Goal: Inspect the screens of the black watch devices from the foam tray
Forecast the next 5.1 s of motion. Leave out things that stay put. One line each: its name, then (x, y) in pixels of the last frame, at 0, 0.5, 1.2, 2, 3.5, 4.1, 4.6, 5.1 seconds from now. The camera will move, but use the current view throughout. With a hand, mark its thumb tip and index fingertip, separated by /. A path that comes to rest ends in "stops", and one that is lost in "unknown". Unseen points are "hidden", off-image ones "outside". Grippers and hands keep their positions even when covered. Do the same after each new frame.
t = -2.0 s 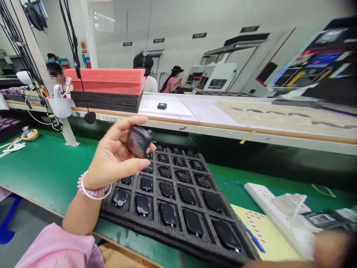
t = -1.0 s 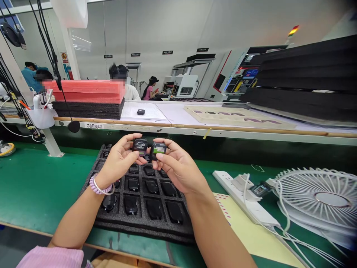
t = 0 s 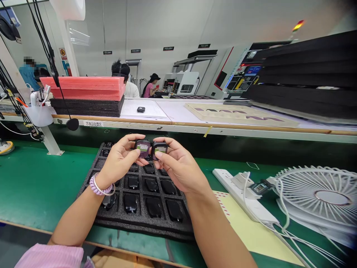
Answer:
black watch device: (142, 148) (143, 147) (136, 104) (139, 109) (140, 111) (141, 111) (107, 110) (45, 108)
black watch device: (160, 150) (159, 150) (158, 111) (154, 111) (154, 114) (157, 113) (172, 111) (203, 107)
left hand: (142, 148)/(144, 137) (140, 150)/(144, 137) (135, 105)/(136, 92) (143, 117)/(141, 100) (144, 114)/(142, 104) (143, 113)/(143, 103) unknown
right hand: (154, 153)/(155, 141) (155, 156)/(155, 140) (163, 99)/(155, 102) (154, 120)/(152, 103) (154, 118)/(151, 107) (155, 119)/(153, 106) unknown

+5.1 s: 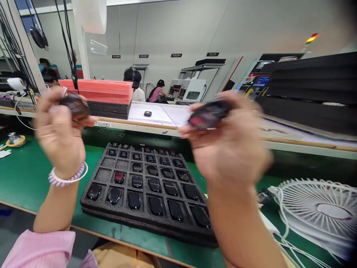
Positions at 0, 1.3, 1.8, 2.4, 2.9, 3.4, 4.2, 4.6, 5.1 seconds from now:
black watch device: (74, 107) (109, 162) stops
black watch device: (137, 167) hidden (142, 150) (138, 153) stops
black watch device: (153, 170) hidden (148, 158) stops
left hand: (83, 114)/(75, 106) (140, 168)/(137, 166) (143, 146)/(140, 147) (141, 157)/(141, 151) stops
right hand: (194, 118)/(186, 111) (147, 161)/(151, 164) (150, 157)/(148, 158) (151, 157)/(147, 150) (153, 157)/(147, 150) (153, 158)/(148, 152) stops

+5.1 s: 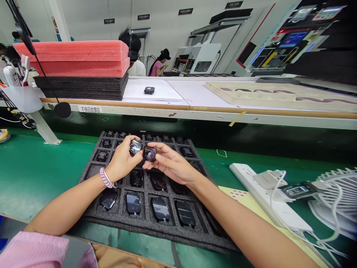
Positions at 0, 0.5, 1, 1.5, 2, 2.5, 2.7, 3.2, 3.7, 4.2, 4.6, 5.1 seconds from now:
black watch device: (150, 153) (150, 153) (149, 155) (154, 149) stops
left hand: (140, 152)/(139, 141) (140, 152)/(139, 141) (140, 152)/(139, 142) (138, 140)/(140, 137) (140, 146)/(142, 139) (140, 151)/(141, 141) (141, 152)/(142, 142) (143, 152)/(142, 143) (141, 155)/(142, 141) stops
right hand: (155, 156)/(148, 146) (155, 155)/(148, 146) (155, 156)/(147, 148) (158, 145)/(151, 142) (155, 154)/(152, 143) (154, 154)/(151, 143) (154, 152)/(151, 143) (154, 158)/(151, 143) (155, 158)/(152, 142) stops

